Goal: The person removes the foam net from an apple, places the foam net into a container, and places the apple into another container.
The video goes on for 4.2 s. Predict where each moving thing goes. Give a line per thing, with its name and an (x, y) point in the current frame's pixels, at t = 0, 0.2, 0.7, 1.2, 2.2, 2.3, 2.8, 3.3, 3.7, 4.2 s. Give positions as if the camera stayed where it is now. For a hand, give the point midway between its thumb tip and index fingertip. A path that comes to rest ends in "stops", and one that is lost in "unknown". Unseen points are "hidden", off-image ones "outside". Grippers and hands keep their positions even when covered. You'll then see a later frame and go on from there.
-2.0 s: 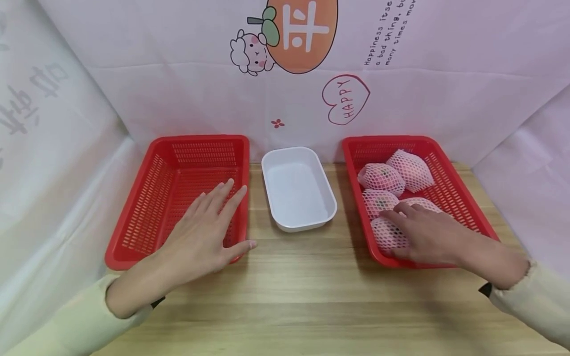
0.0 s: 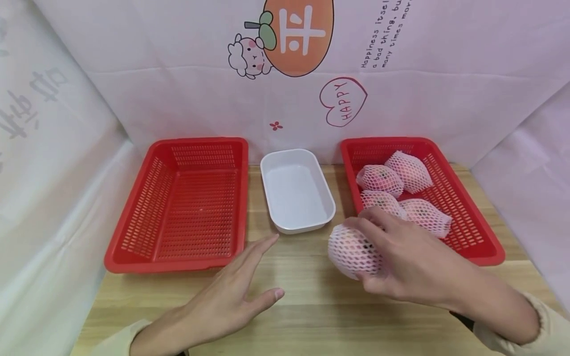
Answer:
red apple: (355, 251) (339, 264) (312, 283) (303, 276) (298, 273) stops
white foam net: (355, 251) (339, 264) (312, 283) (303, 276) (298, 273) (298, 274) (298, 272) stops
right hand: (356, 252) (341, 264) (314, 282) (304, 274) (298, 272) (298, 273) (301, 272) (310, 270) stops

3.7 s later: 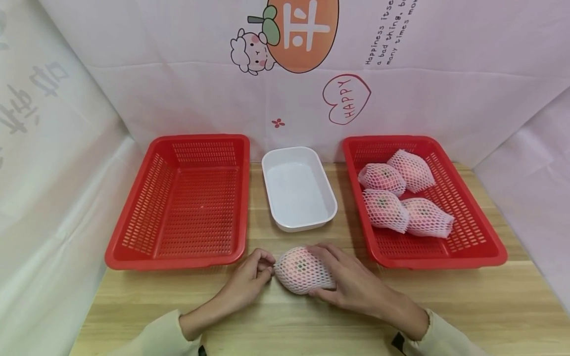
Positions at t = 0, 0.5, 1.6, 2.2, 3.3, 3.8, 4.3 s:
red apple: (298, 270) (299, 269) (300, 271) (298, 269) (292, 269) (290, 271) (286, 271)
left hand: (279, 267) (285, 266) (295, 268) (296, 266) (290, 266) stops
right hand: (312, 270) (313, 270) (313, 270) (314, 269) (317, 269) (321, 272) (331, 273)

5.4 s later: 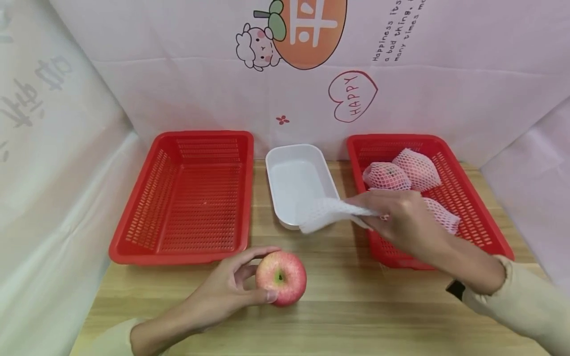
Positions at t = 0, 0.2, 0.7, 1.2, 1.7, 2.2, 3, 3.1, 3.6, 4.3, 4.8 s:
red apple: (281, 278) (276, 272) (238, 204) (205, 144) (196, 146) (203, 158) (199, 164) (198, 165) (196, 167) stops
white foam net: (330, 213) (326, 184) (319, 134) (320, 132) (307, 149) (296, 165) (295, 172) stops
left hand: (285, 272) (280, 267) (243, 197) (206, 134) (199, 135) (206, 150) (197, 158) (197, 159) (195, 159) (196, 146) (210, 135)
right hand: (356, 215) (354, 186) (347, 128) (339, 124) (327, 136) (312, 151) (310, 154) (310, 156) (310, 154) (310, 155) (331, 152)

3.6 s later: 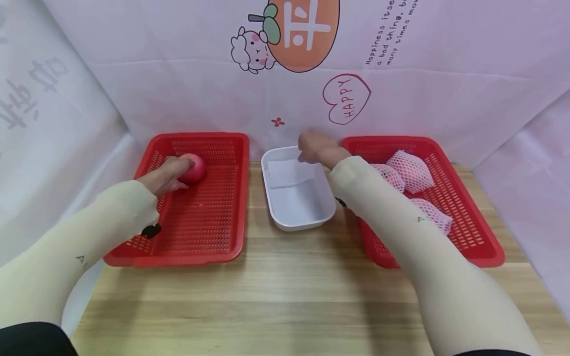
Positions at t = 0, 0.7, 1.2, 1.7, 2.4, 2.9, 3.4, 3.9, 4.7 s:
red apple: (380, 211) (380, 211) (380, 211) (380, 211) (380, 211) (376, 207) (374, 206) (373, 204) (379, 190)
white foam net: (381, 212) (381, 212) (381, 212) (381, 212) (381, 212) (378, 209) (374, 207) (373, 204) (378, 190)
left hand: (191, 161) (192, 147) (205, 137) (225, 155) (273, 203) (293, 242) (299, 259) (292, 261) (288, 262)
right hand: (305, 156) (305, 157) (325, 154) (360, 166) (381, 197) (376, 207) (373, 208) (375, 209) (387, 192)

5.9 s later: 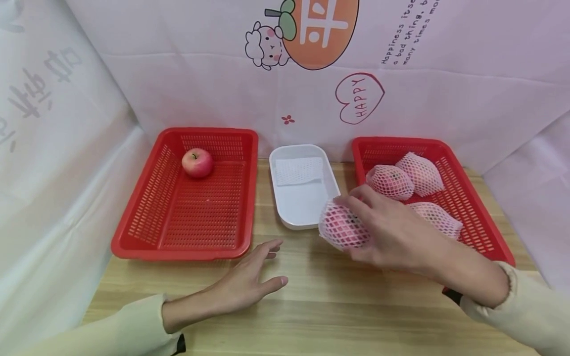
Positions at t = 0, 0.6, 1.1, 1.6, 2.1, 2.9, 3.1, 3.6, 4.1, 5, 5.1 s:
red apple: (346, 225) (322, 260) (307, 269) (306, 270) (308, 269) (310, 269) (310, 268) (310, 268) (309, 268) (303, 270) (302, 271)
white foam net: (346, 225) (321, 260) (306, 269) (305, 270) (309, 269) (314, 270) stops
left hand: (291, 259) (289, 260) (287, 261) (289, 261) (290, 259) (294, 261) (296, 261) (301, 265) (307, 266) stops
right hand: (347, 227) (323, 264) (307, 271) (306, 272) (314, 267) (322, 268) (322, 268) (322, 268) stops

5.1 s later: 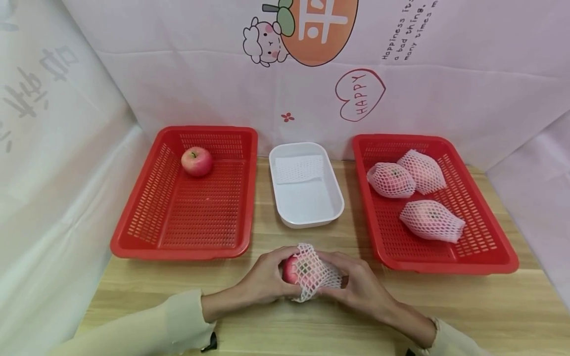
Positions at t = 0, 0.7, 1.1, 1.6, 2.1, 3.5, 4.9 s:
red apple: (302, 270) (296, 271) (295, 272) (293, 276) (284, 279) (219, 190) (190, 190)
white foam net: (316, 271) (312, 272) (311, 273) (313, 276) (319, 279) (314, 166) (297, 165)
left hand: (308, 269) (303, 268) (302, 270) (302, 273) (299, 276) (230, 182) (195, 180)
right hand: (321, 272) (322, 272) (324, 277) (330, 281) (338, 280) (331, 160) (307, 153)

